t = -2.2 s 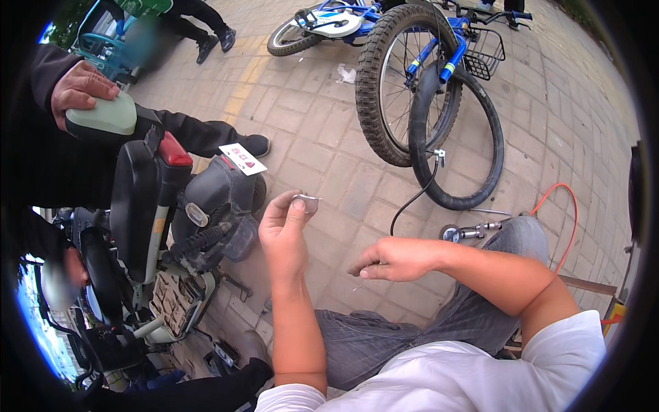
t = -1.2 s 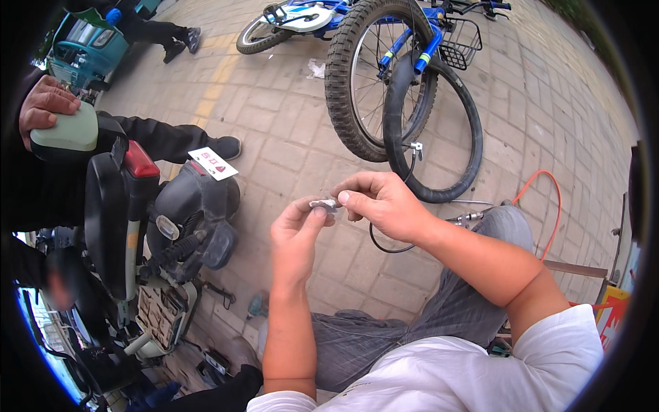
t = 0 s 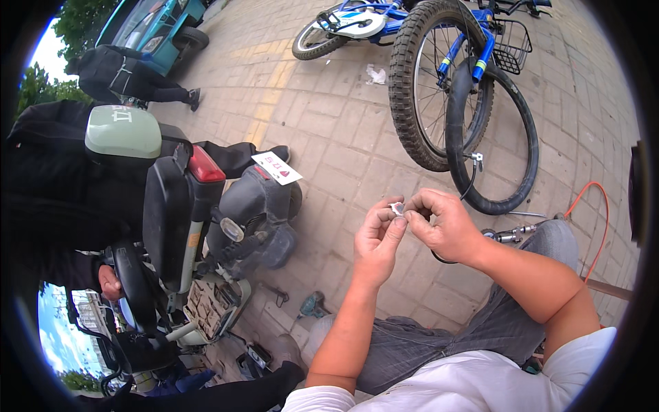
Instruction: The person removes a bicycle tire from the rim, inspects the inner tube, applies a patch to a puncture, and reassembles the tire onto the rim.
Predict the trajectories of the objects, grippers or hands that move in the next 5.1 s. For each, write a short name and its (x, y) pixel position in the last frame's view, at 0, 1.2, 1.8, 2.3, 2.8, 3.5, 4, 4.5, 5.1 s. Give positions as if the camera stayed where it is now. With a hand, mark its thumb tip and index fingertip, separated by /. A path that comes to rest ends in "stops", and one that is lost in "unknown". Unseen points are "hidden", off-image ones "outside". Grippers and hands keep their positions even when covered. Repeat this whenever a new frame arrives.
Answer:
orange tire patch: (397, 209) (411, 195) (413, 199) (405, 196) (405, 197) (403, 198) (400, 207) (375, 210) (391, 209)
left hand: (398, 220)/(398, 214) (406, 209)/(403, 206) (407, 210)/(408, 209) (402, 209)/(403, 207) (403, 210)/(402, 208) (400, 209)/(398, 204) (389, 212)/(388, 209) (384, 215)/(380, 207) (384, 219)/(385, 218)
right hand: (404, 217)/(406, 213) (415, 207)/(416, 203) (415, 206)/(418, 210) (412, 207)/(412, 211) (410, 207)/(413, 210) (411, 208)/(413, 205) (400, 211)/(402, 212) (391, 214)/(396, 215) (395, 216)/(397, 217)

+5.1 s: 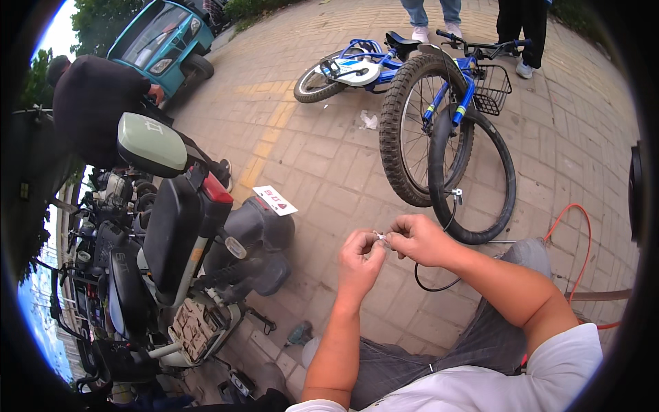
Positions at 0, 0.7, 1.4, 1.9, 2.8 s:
orange tire patch: (380, 237) (375, 236) (379, 235) (391, 233) (487, 177)
tire inflator with gauge and black hose: (466, 276) (466, 276) (472, 264) (474, 265) (482, 262)
left hand: (374, 243)/(375, 242) (366, 237)/(369, 236) (373, 240)/(375, 241) (387, 234)/(390, 234) (433, 172)/(427, 169)
right hand: (383, 239)/(385, 241) (441, 144)/(446, 148) (458, 206)/(449, 193) (460, 204)/(456, 200) (460, 202)/(463, 210)

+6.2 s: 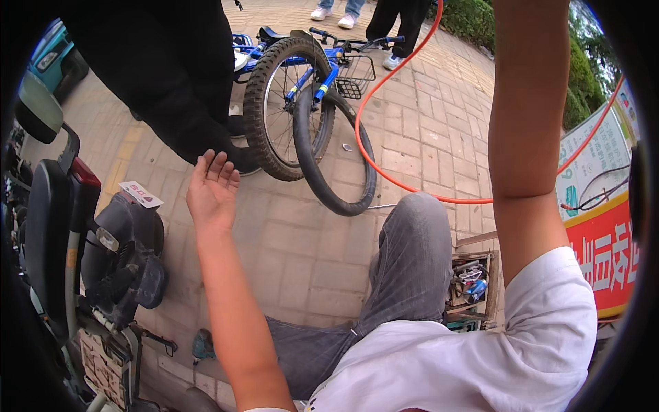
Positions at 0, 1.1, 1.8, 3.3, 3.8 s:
orange tire patch: (346, 147) (346, 147) (339, 142) (303, 91) (295, 124)
left hand: (196, 162)/(207, 156) (212, 220)/(218, 219) (229, 270)/(232, 269) (300, 169)/(296, 155) (287, 182)/(288, 180)

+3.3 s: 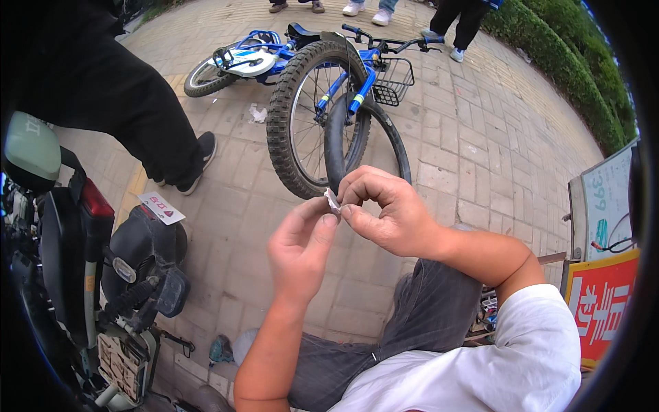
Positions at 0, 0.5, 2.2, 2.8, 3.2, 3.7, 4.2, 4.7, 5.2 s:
orange tire patch: (333, 202) (323, 213) (331, 211) (333, 202) (336, 195) (328, 198) (378, 132) (456, 115) (453, 111)
black inner tube: (335, 149) (335, 149) (335, 149) (335, 149) (335, 149) (335, 149) (335, 149) (394, 157) (453, 155)
silver foil patch backing: hidden hidden hidden (301, 224) (297, 225) (290, 229) (231, 185) stops
left hand: (332, 217)/(329, 197) (317, 228)/(318, 225) (311, 227)/(313, 221) (299, 223)/(307, 212) (293, 223)/(312, 206) (278, 225)/(298, 215) (234, 217)/(238, 228) (366, 221)/(332, 218) (339, 237)/(334, 228)
right hand: (347, 212)/(348, 208) (337, 231)/(329, 219) (327, 219)/(320, 222) (336, 204)/(321, 209) (340, 201)/(326, 204) (338, 198)/(324, 203) (385, 138)/(373, 136) (415, 113)/(406, 113) (409, 114)/(401, 117)

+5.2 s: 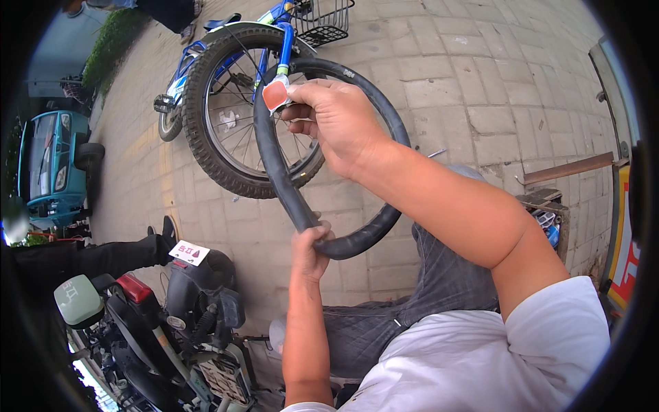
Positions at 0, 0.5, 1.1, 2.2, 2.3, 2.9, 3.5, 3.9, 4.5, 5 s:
orange tire patch: (275, 95) (331, 293) hidden (346, 358) (298, 276) (211, 181) (185, 166) (191, 163) (218, 143) (315, 184)
black inner tube: (283, 185) (199, 309) (227, 246) (207, 328) (218, 313) (202, 259) (222, 177) (240, 161) (213, 181) (215, 203)
left hand: (320, 227)/(318, 214) (292, 237)/(308, 218) (301, 222)/(269, 205) (302, 271)/(295, 233) (297, 275)/(289, 240) (255, 260)/(223, 233) (250, 246)/(211, 214) (250, 258)/(234, 229) (247, 264)/(251, 227) (241, 270)/(260, 236)
right hand: (290, 88)/(286, 97) (336, 280)/(334, 280) (340, 323)/(342, 317) (343, 345)/(352, 336) (301, 264)/(305, 264) (217, 170)/(215, 174) (190, 155)/(187, 162) (194, 153)/(191, 163) (221, 129)/(224, 138) (319, 172)/(327, 174)

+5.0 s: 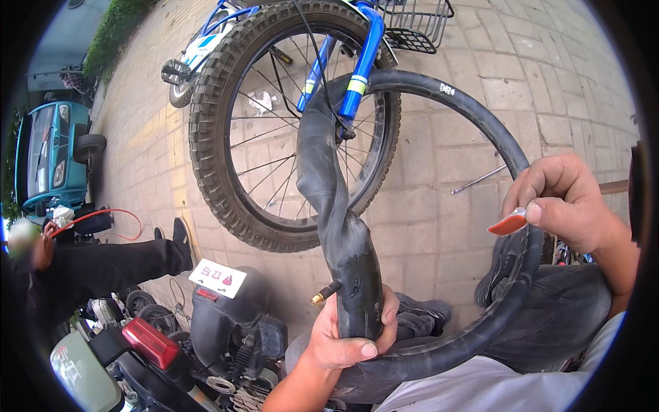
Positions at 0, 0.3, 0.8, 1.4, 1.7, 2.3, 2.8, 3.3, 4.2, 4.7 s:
orange tire patch: (508, 224) (516, 231) (475, 138) (467, 148) (510, 100) (495, 283) (489, 281) (484, 280) (403, 372) (419, 169)
black inner tube: (352, 268) (347, 279) (350, 253) (374, 230) (383, 214) (377, 209) (377, 214) (383, 224) (332, 250) (335, 242)
left hand: (368, 352)/(380, 288) (352, 363)/(385, 303) (357, 321)/(368, 261) (395, 308)/(369, 210) (410, 292)/(381, 194) (406, 280)/(375, 177) (406, 275)/(374, 177) (409, 284)/(375, 185) (362, 313)/(350, 246) (363, 301)/(348, 242)
right hand: (526, 210)/(521, 209) (533, 215)/(541, 217) (498, 210)/(484, 209) (482, 228)/(459, 219) (538, 163)/(517, 162) (509, 257)/(487, 238) (487, 220)/(472, 206) (482, 213)/(457, 216) (432, 352)/(425, 340) (428, 272)/(420, 266)

